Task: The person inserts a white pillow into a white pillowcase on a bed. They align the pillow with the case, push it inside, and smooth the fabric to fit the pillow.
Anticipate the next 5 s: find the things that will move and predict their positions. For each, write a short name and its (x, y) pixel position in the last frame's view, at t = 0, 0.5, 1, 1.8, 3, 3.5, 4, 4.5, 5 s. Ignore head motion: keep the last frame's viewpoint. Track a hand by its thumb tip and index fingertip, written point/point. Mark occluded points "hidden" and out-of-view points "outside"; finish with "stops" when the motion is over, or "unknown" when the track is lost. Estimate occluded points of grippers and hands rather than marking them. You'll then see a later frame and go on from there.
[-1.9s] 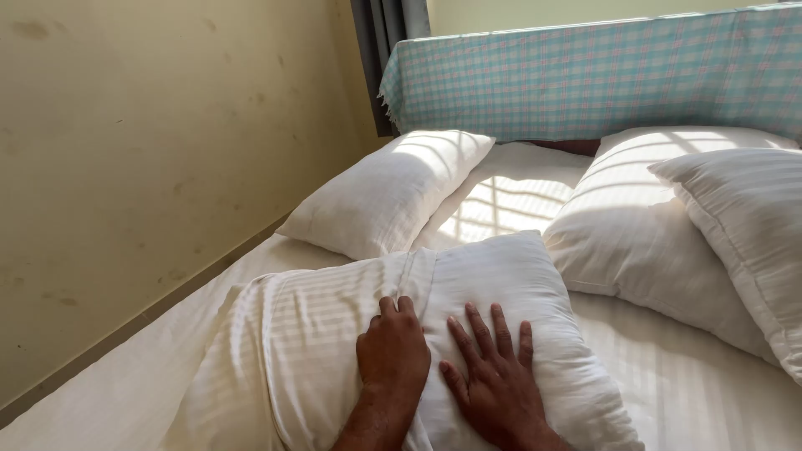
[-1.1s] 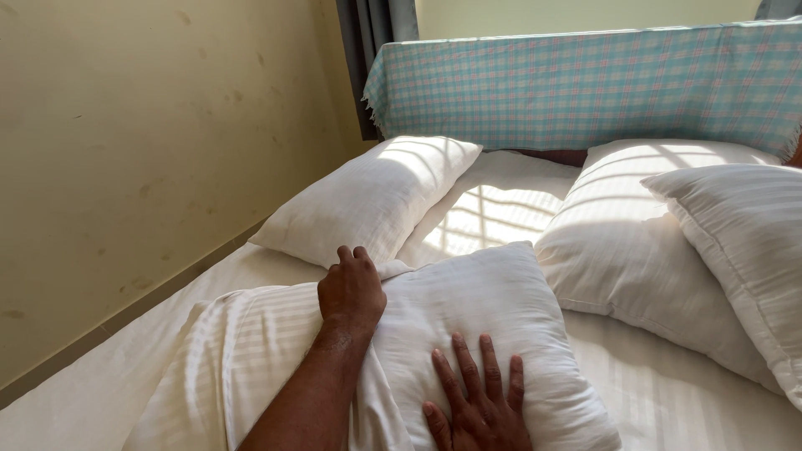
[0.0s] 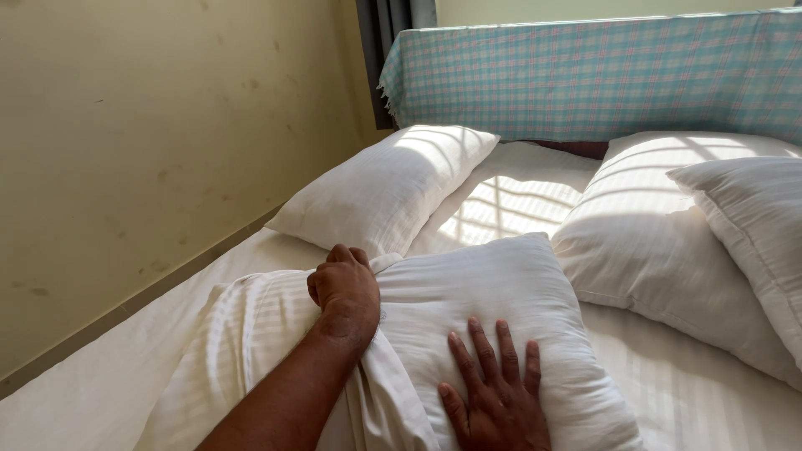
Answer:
white pillow: (457, 338) (457, 365) (441, 365) (447, 365) (450, 368) (444, 345) (456, 346) (433, 356) (450, 351)
white striped pillowcase: (269, 361) (263, 386) (257, 396) (278, 384) (297, 392) (320, 371) (317, 367) (283, 367) (286, 355)
left hand: (356, 309)/(339, 253) (412, 432)/(370, 352) (285, 393)/(247, 392) (102, 433)/(89, 442) outside (170, 353)/(171, 354) (117, 353)/(112, 349) (207, 296)/(199, 328) (233, 300)/(224, 335)
right hand: (444, 385)/(458, 334) (439, 389)/(453, 333) (441, 376)/(450, 320) (446, 374)/(459, 318) (455, 373)/(466, 317) (465, 398)/(447, 365) (478, 383)/(487, 334) (462, 367)/(469, 318) (545, 298)/(552, 327)

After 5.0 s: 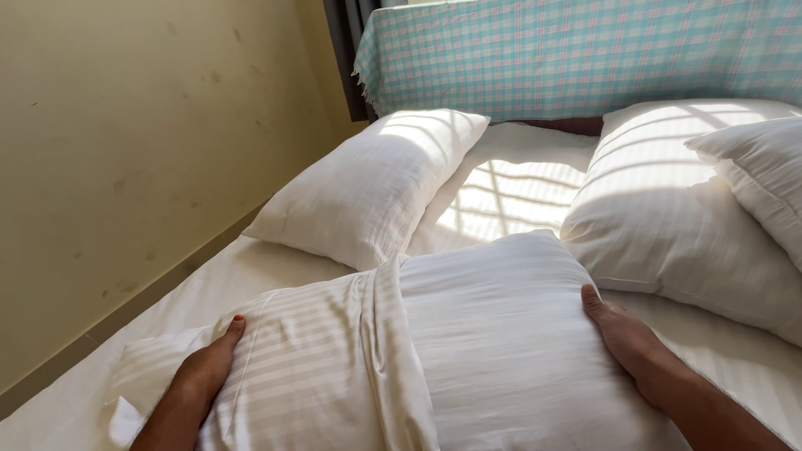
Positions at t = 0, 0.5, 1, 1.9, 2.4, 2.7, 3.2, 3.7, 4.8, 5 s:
white pillow: (482, 351) (471, 344) (485, 294) (553, 352) (542, 369) (545, 378) (551, 389) (554, 388) (551, 382) (545, 383)
white striped pillowcase: (301, 370) (293, 362) (292, 316) hidden hidden hidden (322, 428) (325, 425) (332, 421) (321, 419)
left hand: (238, 316)/(230, 355) (241, 315)/(227, 350) (205, 277)/(193, 288) unknown
right hand: (583, 287)/(584, 316) (572, 292)/(568, 315) (597, 267)/(591, 255) (642, 307)/(620, 314) (597, 320)/(612, 294) (560, 354)/(577, 313) (516, 400)/(517, 339) (507, 440)/(531, 354) (505, 422)/(526, 339) (502, 421)/(527, 341)

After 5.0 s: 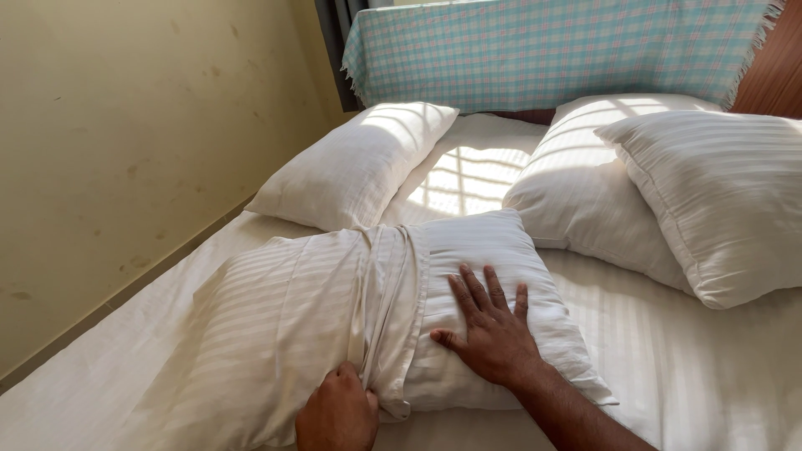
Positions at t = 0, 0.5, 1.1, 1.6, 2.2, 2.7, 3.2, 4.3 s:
white pillow: (466, 307) (458, 311) (457, 311) (460, 309) (461, 312) (454, 304) (442, 300) (451, 287)
white striped pillowcase: (294, 332) (289, 336) (283, 336) (286, 335) (291, 331) (289, 323) (283, 319) (277, 307)
left hand: (376, 395)/(351, 384) (380, 408)/(360, 407) (338, 364)/(319, 368) (351, 407)/(323, 403) (346, 347)/(325, 349) (345, 313)/(324, 317) (339, 289)/(320, 303) (328, 245)/(313, 247)
right hand: (434, 336)/(454, 276) (433, 338)/(455, 277) (432, 337)/(453, 275) (432, 335)/(455, 275) (417, 352)/(426, 289) (416, 348)/(425, 289) (414, 347)/(424, 288) (417, 351)/(430, 292)

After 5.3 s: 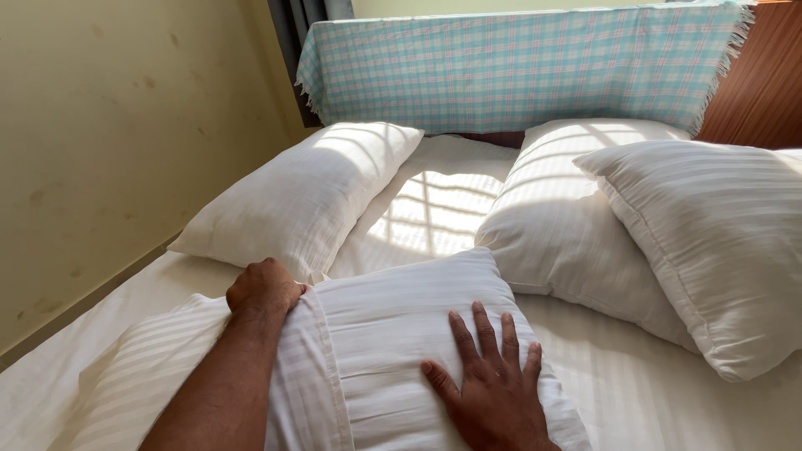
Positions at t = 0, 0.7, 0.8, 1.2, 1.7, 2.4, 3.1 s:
white pillow: (414, 353) (402, 370) (403, 374) (392, 380) (385, 398) (369, 415) (379, 417)
white striped pillowcase: (200, 376) (180, 400) (175, 405) (163, 418) (143, 440) outside outside
left hand: (298, 284)/(271, 286) (261, 323)/(245, 316) (257, 326)/(234, 311) (297, 369)/(253, 371) outside/(250, 412) outside/(244, 447) outside
right hand: (428, 364)/(457, 310) (431, 369)/(461, 313) (432, 370)/(461, 315) (375, 416)/(390, 353) (372, 427)/(392, 356) outside/(395, 401) outside/(390, 388)

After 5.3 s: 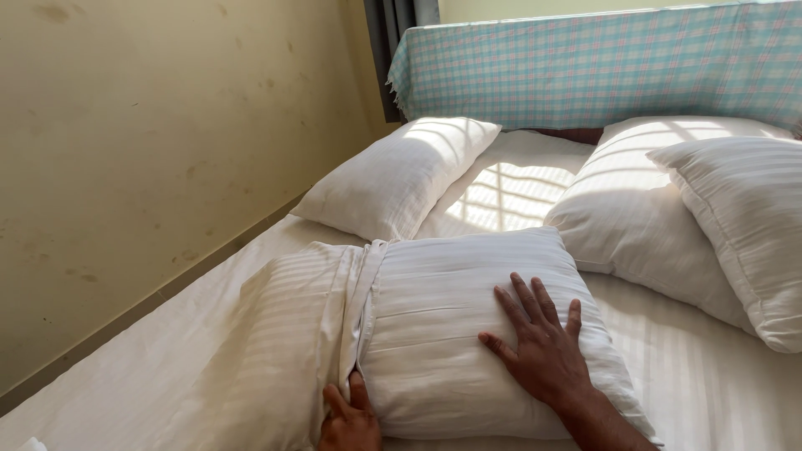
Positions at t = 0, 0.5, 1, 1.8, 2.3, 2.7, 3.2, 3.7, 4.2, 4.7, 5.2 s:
white pillow: (457, 332) (453, 330) (437, 323) (430, 316) (437, 312) (439, 310) (443, 301) (442, 297) (444, 295) (434, 304) (428, 315)
white striped pillowcase: hidden (288, 337) (273, 329) (262, 320) (264, 313) (268, 303) (278, 297) (279, 300) (280, 303) (275, 308) (269, 311)
right hand: (481, 337)/(497, 285) (483, 337)/(499, 287) (479, 335)/(492, 286) (470, 330)/(485, 281) (445, 264)/(462, 240) (415, 243)/(426, 247) (430, 247)/(448, 242) (429, 249)/(447, 243) stops

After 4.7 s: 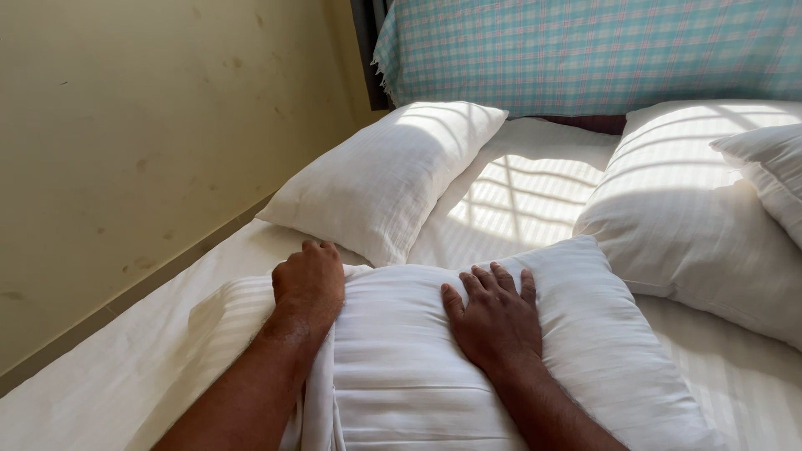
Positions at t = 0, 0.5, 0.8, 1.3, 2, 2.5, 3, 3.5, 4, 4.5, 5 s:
white pillow: (457, 357) (450, 371) (452, 379) (461, 375) (471, 428) (475, 431) (480, 424) (478, 424) (473, 421) (473, 414) (479, 416)
white striped pillowcase: (238, 363) (225, 379) (218, 387) (224, 393) (217, 436) (226, 433) (237, 413) (234, 439) (246, 433) (262, 411) (258, 426)
left hand: (328, 278)/(315, 256) (306, 310)/(286, 282) (306, 334)/(297, 307) (320, 419)/(298, 361) outside/(287, 428) outside/(291, 446) outside/(299, 445) outside outside outside outside
right hand: (448, 288)/(468, 273) (451, 289)/(470, 272) (432, 307)/(427, 280) (430, 319)/(432, 293) outside/(483, 379) outside/(490, 400) outside/(491, 377) outside/(489, 373) outside/(488, 373) outside/(485, 367) outside/(488, 368)

